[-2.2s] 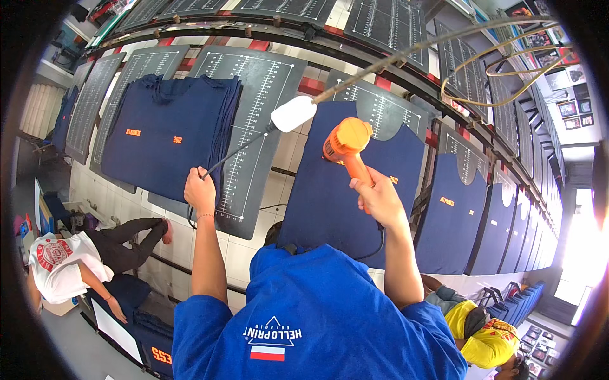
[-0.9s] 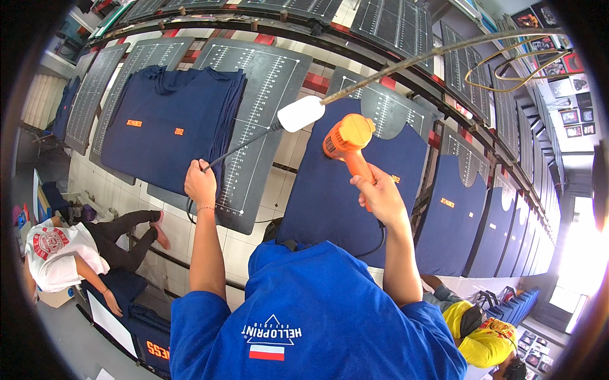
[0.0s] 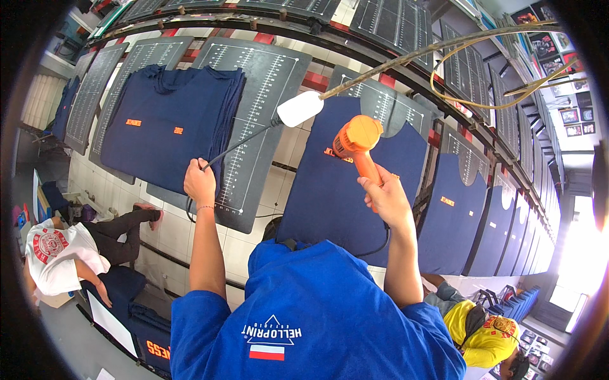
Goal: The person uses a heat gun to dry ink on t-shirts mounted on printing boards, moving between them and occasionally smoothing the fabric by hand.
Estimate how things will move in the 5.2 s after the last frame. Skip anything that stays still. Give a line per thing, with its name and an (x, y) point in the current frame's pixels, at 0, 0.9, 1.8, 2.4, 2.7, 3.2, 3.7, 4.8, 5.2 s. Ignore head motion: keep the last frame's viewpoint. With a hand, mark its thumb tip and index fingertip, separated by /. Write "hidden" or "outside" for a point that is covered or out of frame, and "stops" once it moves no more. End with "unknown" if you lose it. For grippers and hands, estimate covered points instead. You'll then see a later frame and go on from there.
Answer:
orange heat gun: (360, 145) (367, 148) (373, 151) (378, 153) (380, 153) (382, 156) (333, 134) (487, 209) (479, 202)
black power cord with white plug: (238, 144) (237, 146) (236, 145) (236, 145) (235, 144) (236, 145) (230, 137) (337, 193) (357, 200)
left hand: (201, 160)/(200, 168) (201, 159)/(199, 167) (201, 160)/(200, 168) (201, 159)/(200, 168) (201, 160)/(200, 168) (202, 159)/(200, 168) (204, 163)/(200, 170) (320, 233)/(307, 226) (380, 222)/(370, 210)
right hand: (363, 179)/(362, 171) (371, 181)/(369, 173) (375, 184)/(374, 173) (379, 185)/(380, 173) (380, 186)/(379, 177) (384, 190)/(381, 184) (337, 170)/(335, 167) (484, 233)/(478, 235) (476, 229)/(471, 229)

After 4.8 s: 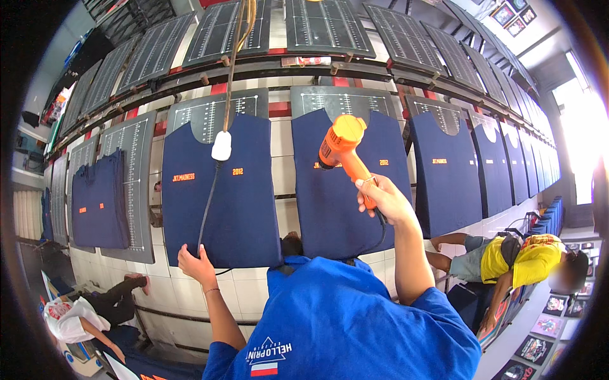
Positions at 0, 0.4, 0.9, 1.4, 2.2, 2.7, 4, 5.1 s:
orange heat gun: (344, 147) (335, 145) (332, 146) (334, 147) (336, 146) (335, 148) (348, 148) (358, 147)
black power cord with white plug: (206, 209) (203, 208) (218, 211) (202, 214) (205, 211) (212, 210) (198, 211) (191, 201)
left hand: (200, 248)/(184, 245) (246, 220)/(225, 212) (252, 181)/(232, 170) (260, 184)/(242, 171) (204, 177)/(186, 176) (232, 175)/(214, 169) (193, 179)/(176, 180) (189, 173)/(175, 172)
right hand: (357, 180)/(357, 187) (347, 180)/(348, 184) (347, 181)/(347, 184) (348, 183)/(348, 184) (350, 183)/(349, 184) (348, 184)/(348, 184) (361, 184)/(360, 185) (370, 183)/(369, 185)

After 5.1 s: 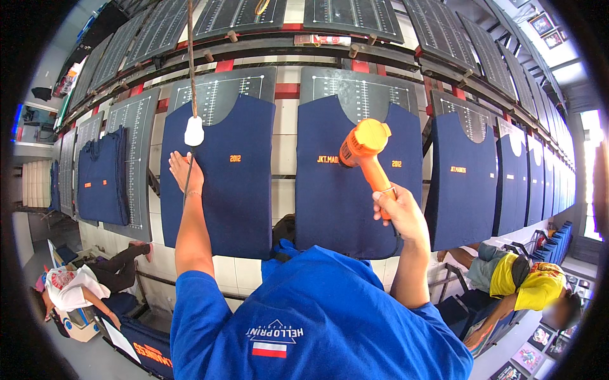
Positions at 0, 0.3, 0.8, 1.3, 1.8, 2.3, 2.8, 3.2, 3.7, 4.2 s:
orange heat gun: (365, 149) (371, 149) (372, 152) (372, 152) (330, 149) (409, 183) (382, 361) outside outside outside
black power cord with white plug: (187, 185) (192, 186) (192, 187) (201, 193) (204, 194) (208, 188) (281, 280) (359, 327) (447, 331) (504, 302)
left hand: (189, 154)/(174, 152) (185, 157)/(171, 159) (187, 158)/(174, 158) (197, 162)/(184, 158) (226, 166)/(214, 157) (207, 188)/(209, 187) (271, 275)/(266, 273) (356, 303)/(354, 298) (454, 312)/(448, 307) (515, 291)/(511, 289)
right hand: (373, 193)/(373, 194) (376, 193)/(375, 193) (378, 194)/(377, 195) (378, 195)/(376, 195) (338, 197)/(341, 196) (383, 220)/(379, 221) (354, 365)/(351, 357) outside outside outside

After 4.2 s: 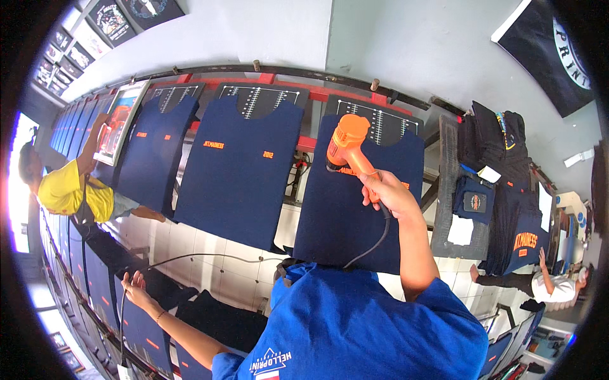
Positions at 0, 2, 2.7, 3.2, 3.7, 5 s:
orange heat gun: (350, 145) (343, 149) (350, 151) (356, 154) (362, 155) (371, 159)
black power cord with white plug: (135, 273) (196, 240) stops
left hand: (123, 280)/(127, 272) (197, 223)/(202, 227) stops
right hand: (361, 175)/(361, 182) (350, 184)/(352, 188) (352, 187)/(355, 190) (362, 188)/(363, 192) (363, 191)/(365, 194) (376, 193)/(376, 197)

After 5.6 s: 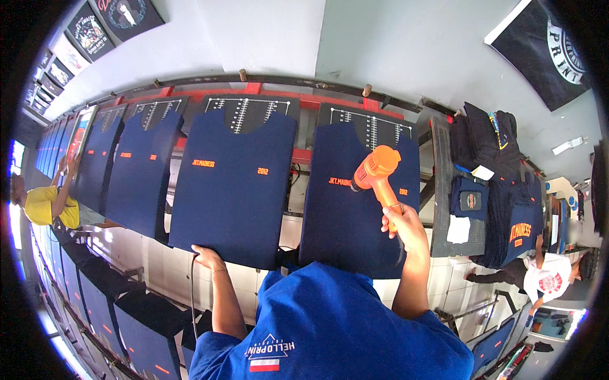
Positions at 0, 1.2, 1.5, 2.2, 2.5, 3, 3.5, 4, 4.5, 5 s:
orange heat gun: (378, 174) (178, 156) (171, 141) (173, 144) (173, 145) (172, 145) (176, 145) (180, 146) (185, 147) (188, 146)
black power cord with white plug: (193, 261) (121, 245) (127, 233) stops
left hand: (193, 244)/(198, 250) (118, 229)/(128, 238) (125, 219)/(137, 222) stops
right hand: (385, 209)/(385, 212) (180, 187)/(187, 193) (171, 170)/(179, 177) (173, 173)/(180, 176) (171, 175)/(178, 178) (171, 176)/(178, 178) (174, 175)/(181, 178) (178, 177)/(186, 180) (184, 178)/(191, 182) (185, 179)/(192, 181)

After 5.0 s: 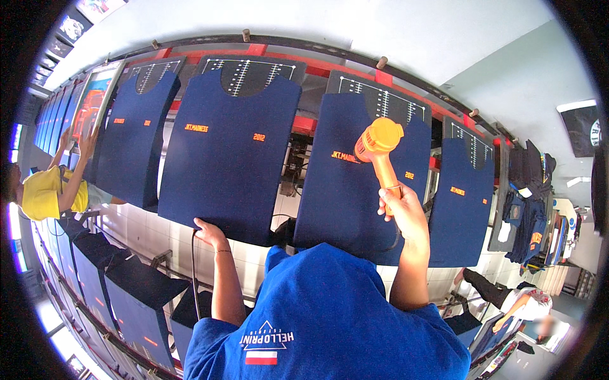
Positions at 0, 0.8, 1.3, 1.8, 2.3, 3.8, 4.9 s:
orange heat gun: (379, 148) (385, 150) (387, 154) (309, 146) (162, 134) (164, 109) (163, 109)
black power cord with white plug: (193, 237) (193, 237) (194, 236) (152, 238) (95, 222) (119, 206) (118, 206)
left hand: (195, 217)/(201, 221) (195, 217)/(200, 223) (197, 217)/(201, 224) (154, 224)/(158, 223) (94, 215)/(97, 215) (118, 191)/(126, 198) (117, 191)/(125, 197)
right hand: (381, 190)/(381, 191) (388, 192)/(387, 192) (394, 193)/(391, 195) (315, 193)/(315, 195) (165, 170)/(176, 172) (161, 141)/(169, 145) (160, 141)/(168, 145)

